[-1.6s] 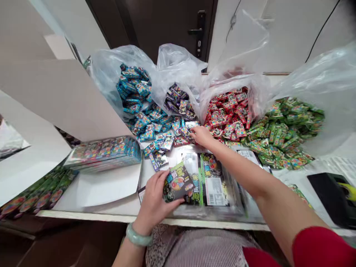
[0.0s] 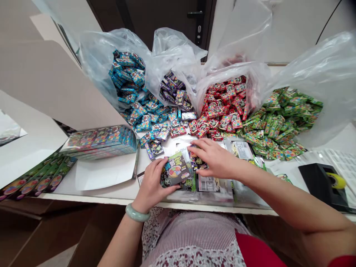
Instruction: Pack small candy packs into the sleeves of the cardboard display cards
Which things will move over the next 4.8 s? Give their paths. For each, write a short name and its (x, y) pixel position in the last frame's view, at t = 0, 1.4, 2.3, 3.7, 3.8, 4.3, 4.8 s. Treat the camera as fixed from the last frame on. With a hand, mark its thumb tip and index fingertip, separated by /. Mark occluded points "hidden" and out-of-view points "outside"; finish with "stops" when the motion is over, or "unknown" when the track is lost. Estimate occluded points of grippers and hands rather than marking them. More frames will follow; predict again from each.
black and green display card: (175, 171) (173, 171) (166, 173) (186, 171) (187, 173) (187, 167) (208, 203)
purple candy pack: (189, 154) (181, 159) hidden hidden hidden hidden hidden
blue candy pack: hidden hidden (173, 116) (205, 161) (207, 168) (202, 162) (207, 172)
left hand: (177, 185)/(168, 159) (177, 185)/(167, 161) (168, 187)/(156, 163) (186, 186)/(179, 160) (188, 187)/(181, 161) (191, 183)/(178, 157) (201, 186)/(193, 170)
right hand: (200, 170)/(188, 150) (189, 168)/(181, 158) (177, 118)/(177, 116) (206, 151)/(204, 149) (203, 156)/(202, 156) (200, 174)/(197, 157) (212, 182)/(206, 172)

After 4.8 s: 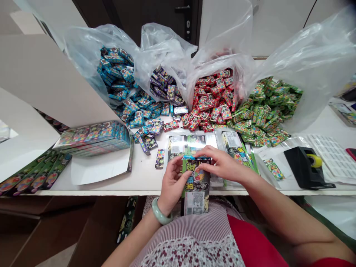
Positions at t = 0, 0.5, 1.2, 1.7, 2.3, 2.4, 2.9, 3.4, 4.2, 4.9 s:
black and green display card: (196, 185) (190, 183) (188, 180) (132, 192) (111, 209) (108, 211) (122, 200) (185, 194) (183, 191) (182, 189)
blue candy pack: (195, 158) (188, 157) (187, 157) hidden hidden hidden hidden hidden hidden hidden
left hand: (190, 171)/(183, 158) (185, 173)/(176, 156) (181, 171)/(174, 154) (97, 198)/(80, 186) (97, 205)/(92, 196) (102, 204)/(96, 194) (120, 197)/(99, 182) (176, 185)/(173, 168) (176, 166)/(173, 167) (175, 175)/(176, 171)
right hand: (200, 166)/(194, 158) (194, 164)/(189, 150) (193, 165)/(189, 148) (149, 181)/(130, 180) (134, 199)/(111, 202) (133, 197)/(109, 202) (135, 187)/(121, 184) (196, 173)/(195, 168) (184, 166)/(187, 166) (189, 172)/(187, 171)

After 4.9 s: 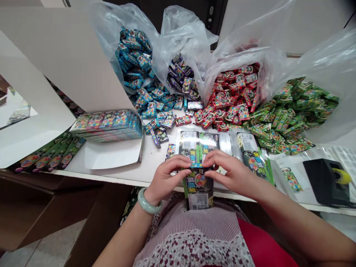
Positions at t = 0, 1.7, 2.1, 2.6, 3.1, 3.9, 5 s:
black and green display card: (199, 188) hidden (211, 185) (203, 185) (203, 186) (94, 114) hidden
right hand: (207, 172)/(204, 171) (299, 151)/(296, 154) (210, 160)/(213, 163) (203, 158)/(207, 161) (203, 162)/(205, 162) (198, 149)/(197, 147) (308, 174)/(306, 170)

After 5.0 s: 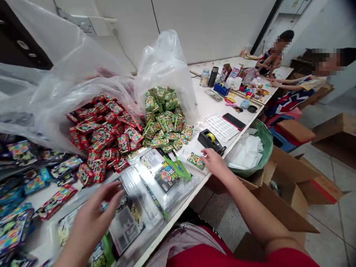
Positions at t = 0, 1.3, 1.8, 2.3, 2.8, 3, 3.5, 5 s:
left hand: (135, 185)/(135, 178) (190, 147)/(187, 145) (190, 148)/(187, 145) (188, 148)/(187, 148) (187, 146)/(185, 148) (188, 146)/(186, 148) stops
right hand: (199, 156)/(198, 153) (211, 157)/(210, 152) (207, 152)/(206, 150) (206, 151)/(205, 150) (205, 148)/(204, 149) (205, 147)/(204, 150) (201, 148)/(201, 149) (200, 147)/(202, 147)

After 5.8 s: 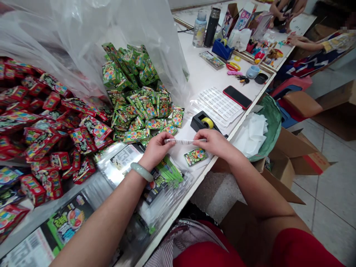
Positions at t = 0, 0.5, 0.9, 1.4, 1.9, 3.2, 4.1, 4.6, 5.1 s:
white sticker label sheet: (184, 142) (183, 141) (183, 139) (185, 139) (182, 141) (179, 141) (172, 140) stops
left hand: (178, 142)/(174, 141) (177, 142)/(174, 141) (177, 140)/(174, 141) (177, 141)/(174, 142) (178, 143)/(176, 144) (175, 142)/(172, 146) (177, 142)/(173, 144) (177, 146)/(173, 146) (176, 144)/(172, 150)
right hand: (193, 143)/(195, 143) (193, 142)/(195, 141) (195, 135)/(193, 136) (196, 135)/(193, 129) (190, 139)/(190, 139) (186, 138)/(186, 139) (174, 140)/(175, 140) stops

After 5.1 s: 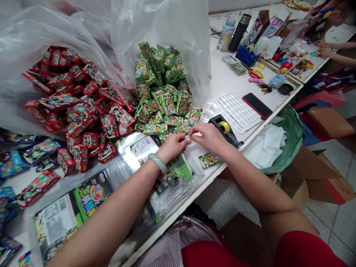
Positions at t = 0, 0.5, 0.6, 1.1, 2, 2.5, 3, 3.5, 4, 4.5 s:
white sticker label sheet: (189, 139) (195, 138) (198, 139) (199, 150) stops
black and green display card: (77, 208) (77, 208) (77, 208) (77, 208) outside outside outside outside outside outside
left hand: (192, 141)/(187, 147) (187, 142)/(185, 145) (185, 144)/(185, 140) (15, 254)/(3, 242) outside outside outside unknown
right hand: (192, 136)/(190, 137) (201, 131)/(197, 124) (207, 127)/(203, 122) (120, 207)/(116, 203) outside outside unknown

